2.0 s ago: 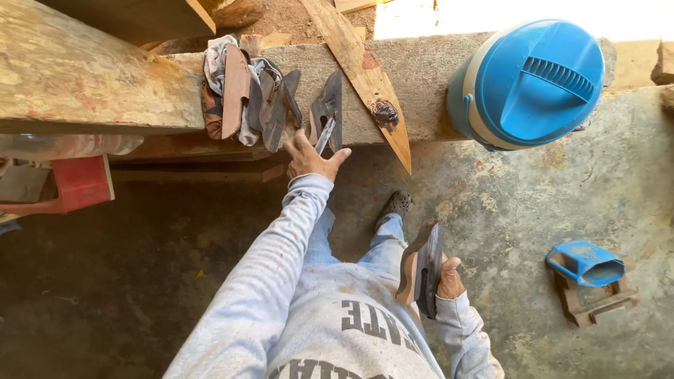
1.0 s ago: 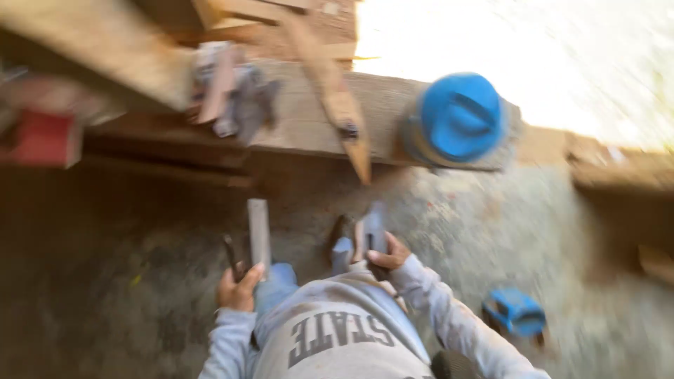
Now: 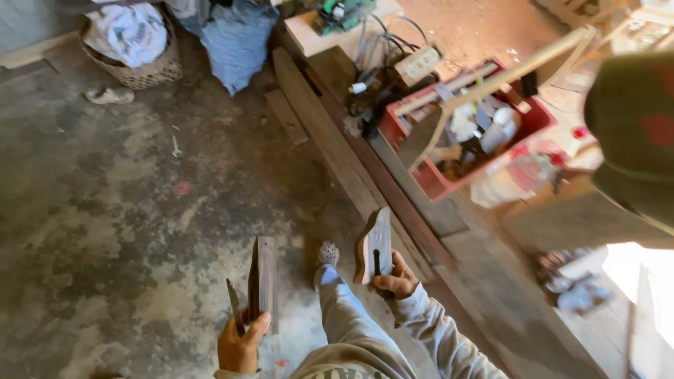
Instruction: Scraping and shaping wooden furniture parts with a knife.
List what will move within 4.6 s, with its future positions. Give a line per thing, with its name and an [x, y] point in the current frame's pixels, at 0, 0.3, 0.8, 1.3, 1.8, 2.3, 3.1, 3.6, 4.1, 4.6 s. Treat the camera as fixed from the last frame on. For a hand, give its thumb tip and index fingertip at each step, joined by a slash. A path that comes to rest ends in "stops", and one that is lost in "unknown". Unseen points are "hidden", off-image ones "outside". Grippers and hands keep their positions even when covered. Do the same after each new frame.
dark slotted wooden part: [376, 247] [318, 144] [261, 48] outside outside outside outside outside outside outside
dark slotted wooden part: [262, 284] [213, 210] [171, 94] [132, 0] outside outside outside stops
long metal knife: [236, 310] [184, 229] [146, 108] [104, 5] outside outside outside outside outside outside
left hand: [263, 320]/[259, 316] [212, 241]/[211, 240] [168, 115]/[170, 121] [120, 15]/[123, 23] outside outside outside outside outside outside
right hand: [382, 284]/[374, 255] [320, 169]/[315, 151] [270, 68]/[257, 54] outside outside outside outside outside outside outside

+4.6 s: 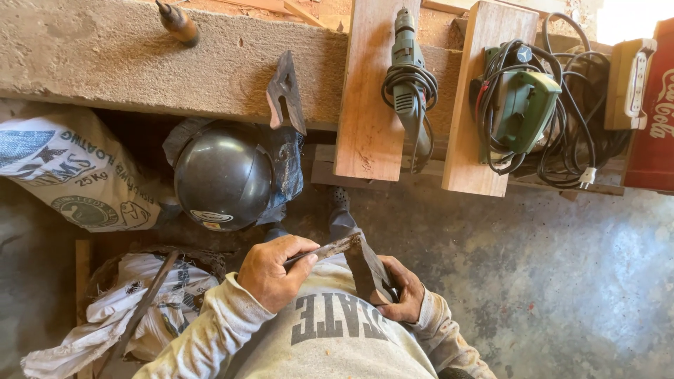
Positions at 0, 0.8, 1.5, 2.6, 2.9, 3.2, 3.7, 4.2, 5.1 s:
dark slotted wooden part: [369, 268] [369, 267] [369, 257] [361, 237] [355, 230] [354, 226] [349, 232] [353, 234] [223, 53]
long metal knife: [314, 256] [304, 254] [293, 248] [312, 251] [298, 239] [302, 241] [285, 238] [272, 237] [154, 297]
left hand: [311, 260]/[316, 251] [301, 258]/[304, 245] [293, 260]/[294, 241] [307, 250]/[310, 246] [296, 244]/[297, 232] [297, 243]/[298, 235] [286, 244]/[284, 229] [277, 243]/[273, 227] [156, 312]/[151, 299]
right hand: [382, 312]/[366, 263] [382, 308]/[367, 259] [381, 293]/[382, 247] [377, 269]/[378, 224] [370, 260]/[372, 217] [370, 257]/[370, 214] [384, 257]/[354, 238] [385, 261]/[354, 235] [190, 81]/[240, 82]

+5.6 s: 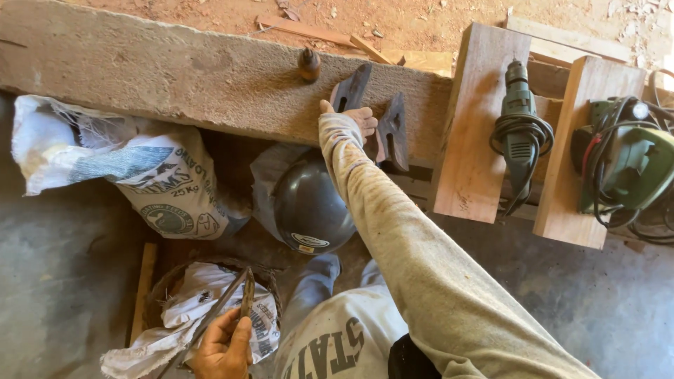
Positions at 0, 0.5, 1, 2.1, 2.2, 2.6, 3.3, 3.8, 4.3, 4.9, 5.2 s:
dark slotted wooden part: [393, 133] [393, 133] [457, 216] [479, 265] [501, 265] [512, 269] [511, 278] [497, 279] [507, 279] [491, 273] [503, 274]
long metal knife: [245, 307] [288, 283] [370, 268] [464, 276] [469, 276] [463, 277] [432, 304] [418, 321] [420, 314] [430, 315] [445, 311]
left hand: [248, 325]/[241, 311] [289, 301]/[285, 287] [374, 280]/[369, 266] [461, 283]/[474, 265] [465, 283]/[476, 265] [461, 286]/[479, 267] [453, 291]/[470, 276] [439, 304]/[459, 292] [435, 304]/[463, 285] [446, 304]/[470, 285] [457, 290]/[466, 282]
right hand: [322, 103]/[362, 116] [374, 154]/[407, 139] [496, 223]/[451, 222] [506, 302]/[477, 265] [531, 302]/[496, 266] [542, 300]/[506, 269] [540, 318]/[504, 280] [521, 317]/[489, 278] [535, 320]/[497, 279] [514, 311]/[484, 274] [524, 313]/[497, 273]

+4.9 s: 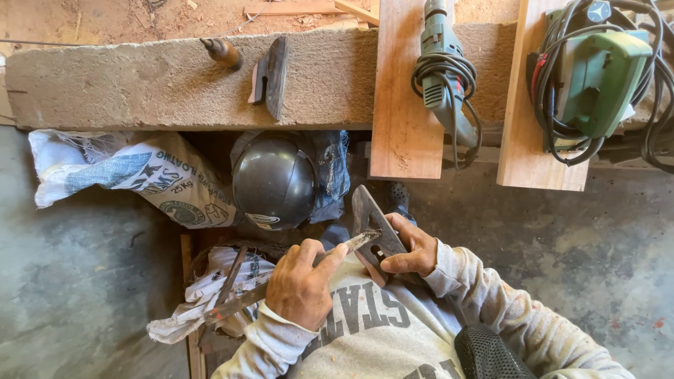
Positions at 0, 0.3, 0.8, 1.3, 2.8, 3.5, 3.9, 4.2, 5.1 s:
dark slotted wooden part: [376, 232] [379, 232] [376, 232] [380, 231] [375, 233] [380, 230] [380, 234] [382, 232] [393, 237]
long metal knife: [295, 276] [295, 271] [329, 252] [308, 251] [314, 239] [309, 272] [308, 280] [306, 274] [304, 279]
left hand: [320, 265]/[341, 245] [314, 251]/[322, 243] [338, 255]/[345, 235] [313, 252]/[313, 228] [316, 239]/[322, 220] [337, 265]/[347, 243] [329, 273]/[351, 252] [338, 262]/[343, 241] [328, 267]/[345, 247]
right hand: [389, 268]/[370, 233] [392, 269]/[373, 231] [385, 268]/[370, 229] [392, 268]/[371, 229] [395, 266]/[367, 225] [403, 263]/[373, 222] [402, 270]/[372, 229] [406, 267]/[371, 226] [412, 278]/[380, 236]

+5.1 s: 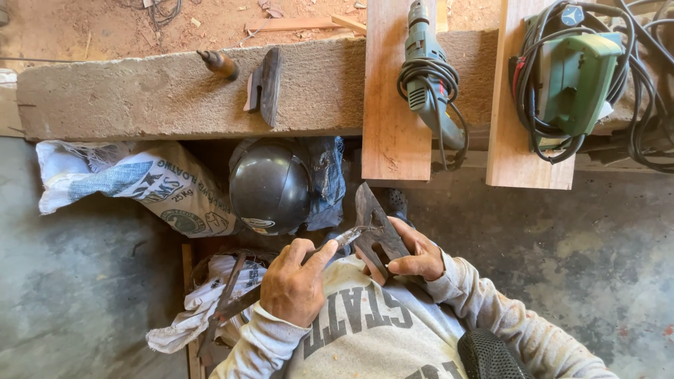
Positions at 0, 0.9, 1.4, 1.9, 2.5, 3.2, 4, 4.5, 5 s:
dark slotted wooden part: [378, 231] [386, 233] [395, 238] [421, 261] [421, 335] [428, 350] [462, 367] [453, 369] [446, 368]
long metal knife: [293, 273] [299, 279] [304, 272] [344, 256] [355, 324] [337, 347] [380, 352] [364, 358] [375, 358]
left hand: [316, 261]/[332, 241] [321, 268]/[337, 249] [324, 251]/[324, 237] [337, 261]/[346, 252] [359, 338]/[367, 323] [358, 352]/[368, 346] [398, 358]/[399, 362] [400, 364]/[389, 368] [408, 364]/[395, 369]
right hand: [397, 269]/[366, 231] [405, 272]/[375, 233] [412, 281]/[382, 236] [449, 273]/[401, 256] [440, 365]/[402, 320] outside/[414, 346] outside/[441, 368] outside/[443, 367] outside/[436, 364]

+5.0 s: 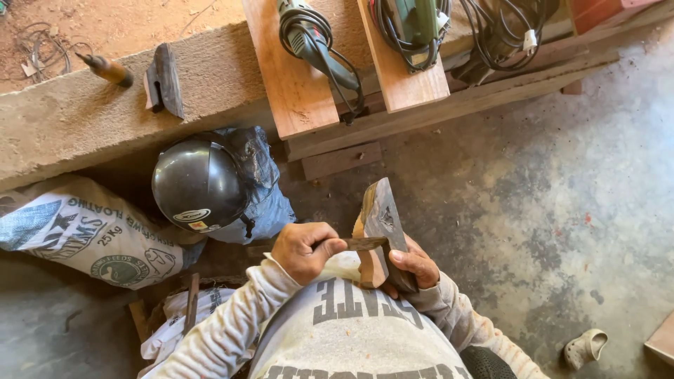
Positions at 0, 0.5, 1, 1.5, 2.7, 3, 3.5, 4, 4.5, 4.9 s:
dark slotted wooden part: [380, 233] [395, 227] [401, 222] [399, 228] [410, 222] [409, 221] [413, 220] [403, 221] [405, 235] [420, 249]
long metal knife: [316, 247] [339, 240] [305, 239] [294, 239] [318, 219] [336, 212] [338, 202] [333, 195] [331, 213] [373, 204]
left hand: [346, 240]/[338, 252] [351, 248]/[369, 229] [317, 239]/[326, 228] [334, 237]/[336, 234] [344, 213]/[367, 206] [357, 207]/[383, 202] [355, 196]/[383, 193] [352, 191]/[381, 187] [365, 205]/[387, 201] [373, 208]/[378, 202]
right hand: [397, 254]/[373, 236] [410, 246]/[379, 242] [409, 247]/[392, 217] [404, 257]/[393, 220] [405, 252]/[395, 220] [405, 251]/[396, 215] [408, 253]/[398, 215] [405, 252]/[397, 211] [403, 267]/[397, 228] [423, 281]/[415, 243]

